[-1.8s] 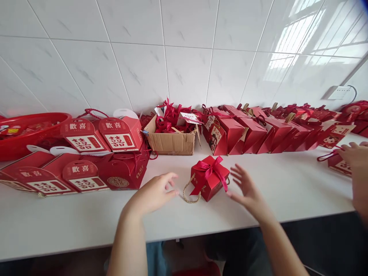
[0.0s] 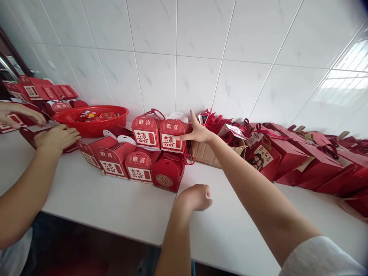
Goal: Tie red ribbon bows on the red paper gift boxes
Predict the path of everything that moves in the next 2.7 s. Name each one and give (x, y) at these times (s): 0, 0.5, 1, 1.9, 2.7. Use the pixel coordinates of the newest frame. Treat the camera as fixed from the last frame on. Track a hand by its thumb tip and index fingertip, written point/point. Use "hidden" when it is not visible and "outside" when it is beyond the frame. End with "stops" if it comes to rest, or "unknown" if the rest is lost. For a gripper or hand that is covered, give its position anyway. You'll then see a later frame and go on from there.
red double-happiness gift box with rounded flaps: (174, 135) (225, 119) (240, 194) (235, 195) (236, 195)
left hand: (210, 202)/(210, 201) (210, 204)/(211, 198) (217, 212)/(219, 208) (223, 205)/(223, 207) (224, 201)/(222, 200)
right hand: (175, 140)/(186, 108) (233, 140)/(255, 90) (258, 165)/(241, 156) (242, 140)/(237, 142) (235, 137)/(235, 140)

